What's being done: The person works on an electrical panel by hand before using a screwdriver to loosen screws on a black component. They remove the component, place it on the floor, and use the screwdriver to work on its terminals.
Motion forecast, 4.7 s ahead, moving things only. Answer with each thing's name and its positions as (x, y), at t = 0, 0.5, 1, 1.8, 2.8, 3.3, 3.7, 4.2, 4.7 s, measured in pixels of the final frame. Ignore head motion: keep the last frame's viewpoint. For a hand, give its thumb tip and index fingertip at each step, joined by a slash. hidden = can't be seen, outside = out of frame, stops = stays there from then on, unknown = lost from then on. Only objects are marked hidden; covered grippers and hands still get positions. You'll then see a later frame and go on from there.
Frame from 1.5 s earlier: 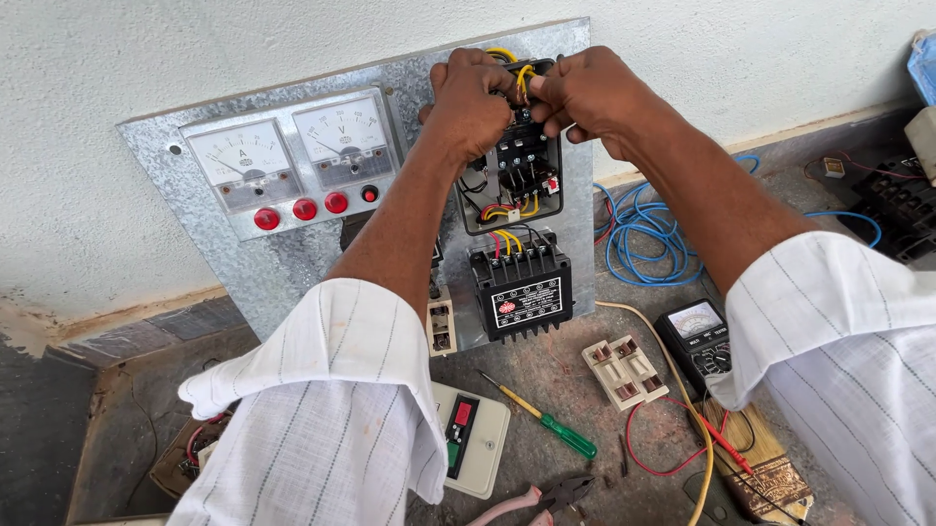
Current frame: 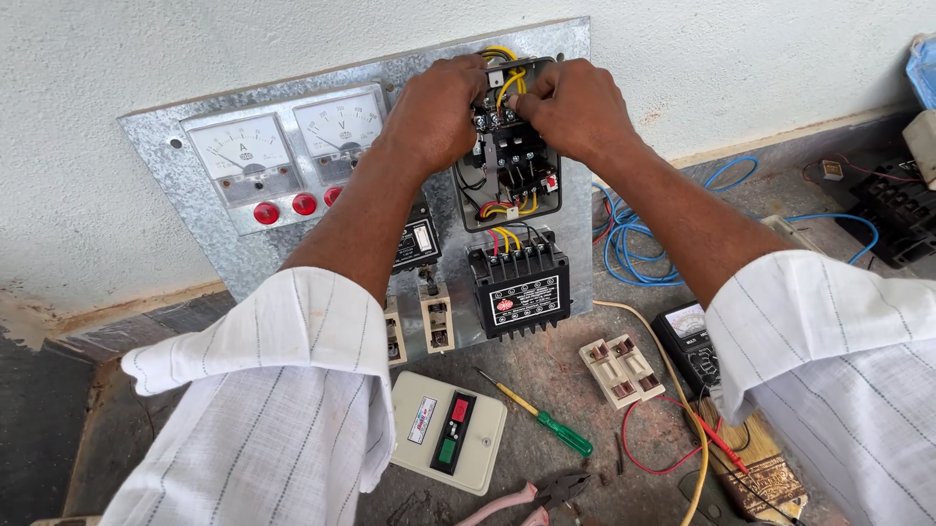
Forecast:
green-handled screwdriver with yellow shaft: (537, 413) (537, 413) (537, 413) (537, 413) (613, 330) (582, 239) (565, 211) (564, 204) (557, 191)
left hand: (459, 120)/(474, 110) (466, 115)/(476, 101) (495, 129)/(506, 74) (545, 378)/(550, 332) (592, 349)/(610, 309) (567, 248)/(577, 196) (557, 237)/(551, 186) (553, 228)/(547, 177) (541, 227)/(540, 174)
right hand: (514, 102)/(535, 105) (495, 107)/(544, 95) (544, 120)/(539, 94) (558, 380)/(554, 344) (617, 350)/(625, 324) (585, 261)/(596, 231) (582, 242)/(582, 207) (574, 230)/(581, 198) (556, 211)/(582, 217)

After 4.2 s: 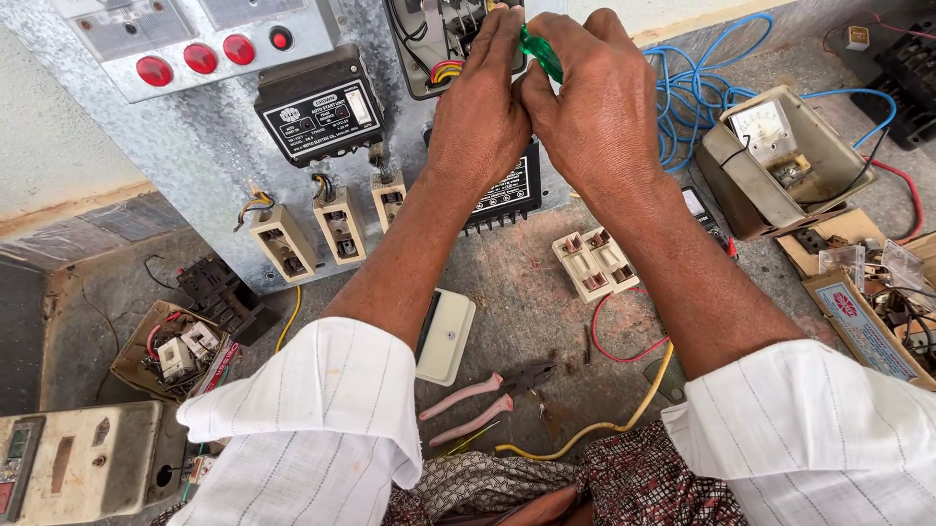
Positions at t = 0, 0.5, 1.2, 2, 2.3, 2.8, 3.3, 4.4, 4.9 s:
green-handled screwdriver with yellow shaft: (528, 41) (520, 23) (522, 51) (520, 34) (528, 29) (521, 32) (525, 41) (532, 33) (517, 50)
left hand: (518, 79)/(511, 9) (504, 79)/(502, 4) (522, 63)/(526, 21) (520, 47)/(516, 14) (512, 52)/(526, 8) (517, 43)/(522, 9) (527, 49)/(530, 11) (526, 61)/(536, 3) (522, 64)/(522, 7)
right hand: (534, 67)/(543, 20) (513, 39)/(545, 51) (536, 11)/(563, 53) (520, 20)/(531, 74) (528, 45)/(560, 52) (509, 58)/(553, 56) (522, 67)/(547, 14) (537, 49)/(563, 34) (520, 64)/(527, 26)

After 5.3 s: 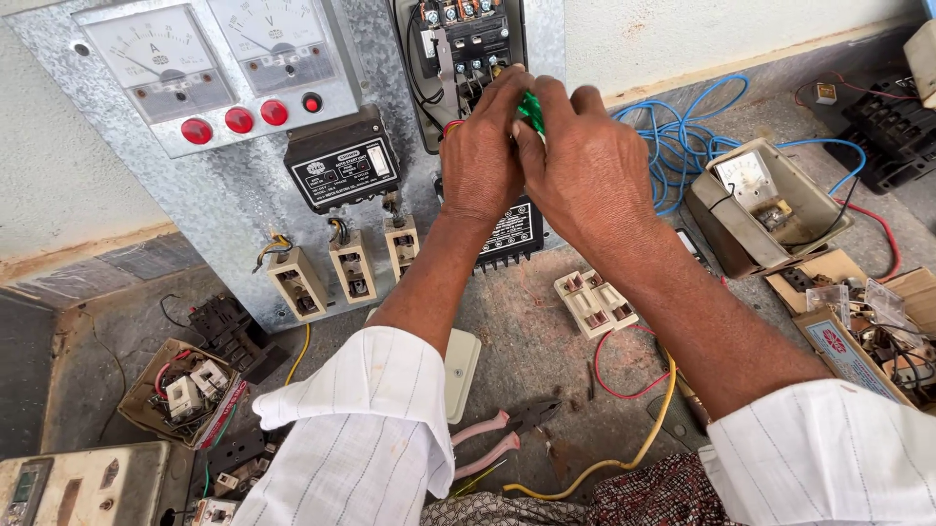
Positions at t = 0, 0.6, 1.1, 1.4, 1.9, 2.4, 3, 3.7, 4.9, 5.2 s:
green-handled screwdriver with yellow shaft: (526, 104) (523, 91) (558, 60) outside (526, 5) (533, 56) (532, 55) (545, 60) (550, 53) (554, 49)
left hand: (523, 121)/(522, 74) (453, 67)/(455, 2) (451, 31)/outside outside (456, 34)/outside (514, 86)/outside (519, 83)/(460, 0) (524, 83)/(467, 9) (473, 87)/outside (484, 85)/outside
right hand: (527, 128)/(542, 101) (527, 109)/(550, 101) (576, 61)/(604, 63) outside (538, 37)/(567, 17) (535, 90)/(562, 67) (536, 95)/(555, 63) (553, 96)/(581, 66) (542, 83)/(587, 86) (552, 91)/(597, 80)

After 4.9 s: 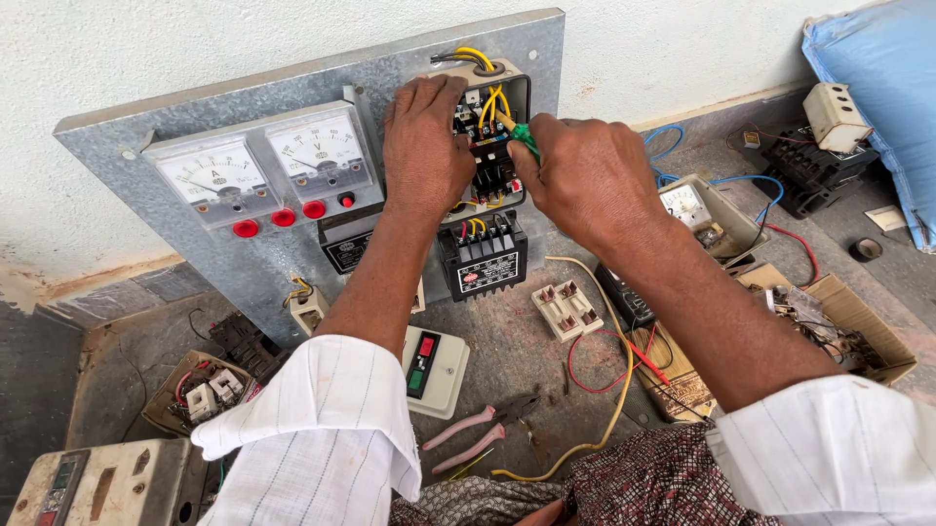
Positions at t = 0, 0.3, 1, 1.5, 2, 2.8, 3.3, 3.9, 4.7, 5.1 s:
left hand: (459, 147)/(459, 82) (468, 145)/(458, 83) (498, 138)/(458, 88) (503, 135)/(458, 88) (501, 137)/(460, 89) (496, 136)/(461, 90) (499, 136)/(460, 88) (491, 142)/(460, 90) (473, 147)/(464, 91) (456, 146)/(462, 88)
right hand: (512, 153)/(546, 155) (520, 159)/(553, 151) (509, 143)/(549, 163) (530, 163)/(557, 150) (524, 138)/(562, 160) (509, 142)/(545, 153) (525, 155)/(551, 152) (521, 156)/(543, 152) (538, 157)/(538, 140) (526, 152)/(546, 138)

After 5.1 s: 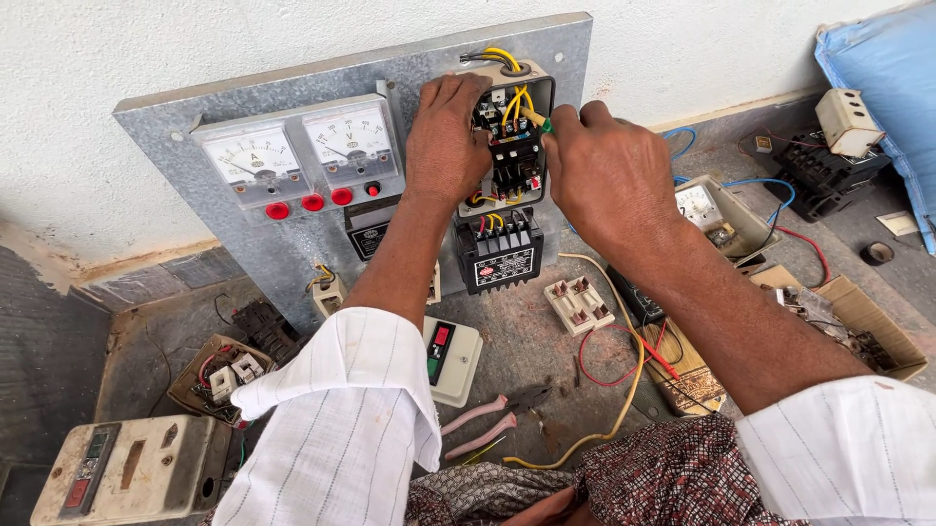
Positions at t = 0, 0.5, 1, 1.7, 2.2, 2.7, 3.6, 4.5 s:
green-handled screwdriver with yellow shaft: (546, 124) (547, 128) (547, 134) (552, 133) (567, 147) (530, 159) (500, 147) (495, 153)
left hand: (476, 138)/(485, 81) (464, 135)/(485, 82) (461, 131)/(481, 85) (463, 128)/(482, 87) (456, 126)/(481, 87) (454, 126)/(484, 90) (457, 121)/(486, 90) (456, 115)/(482, 92)
right hand: (548, 143)/(568, 130) (555, 152)/(567, 135) (552, 158)/(564, 139) (559, 158)/(580, 156) (580, 179)/(593, 155) (544, 188)/(559, 161) (505, 179)/(522, 160) (533, 193)/(519, 173)

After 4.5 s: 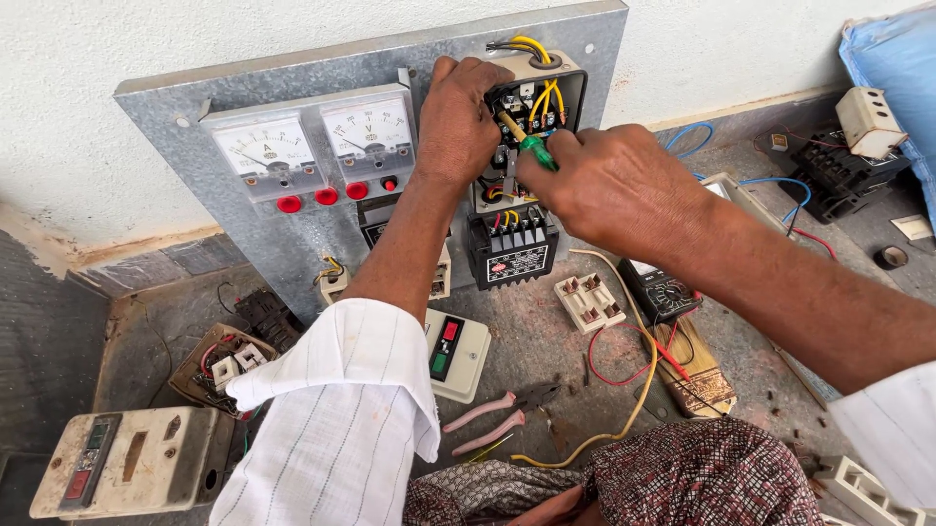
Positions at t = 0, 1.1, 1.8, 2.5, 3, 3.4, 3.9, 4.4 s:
left hand: (479, 100)/(507, 77) (495, 141)/(512, 71) (513, 158)/(511, 71) (512, 154)/(509, 68) (504, 149)/(509, 67) (503, 148)/(505, 63) (512, 149)/(490, 122) (513, 148)/(496, 126)
right hand: (562, 184)/(550, 162) (534, 175)/(528, 123) (534, 157)/(560, 146) (533, 169)/(532, 143) (513, 160)/(542, 136) (517, 168)/(545, 153) (521, 166)/(544, 130) (557, 170)/(565, 145)

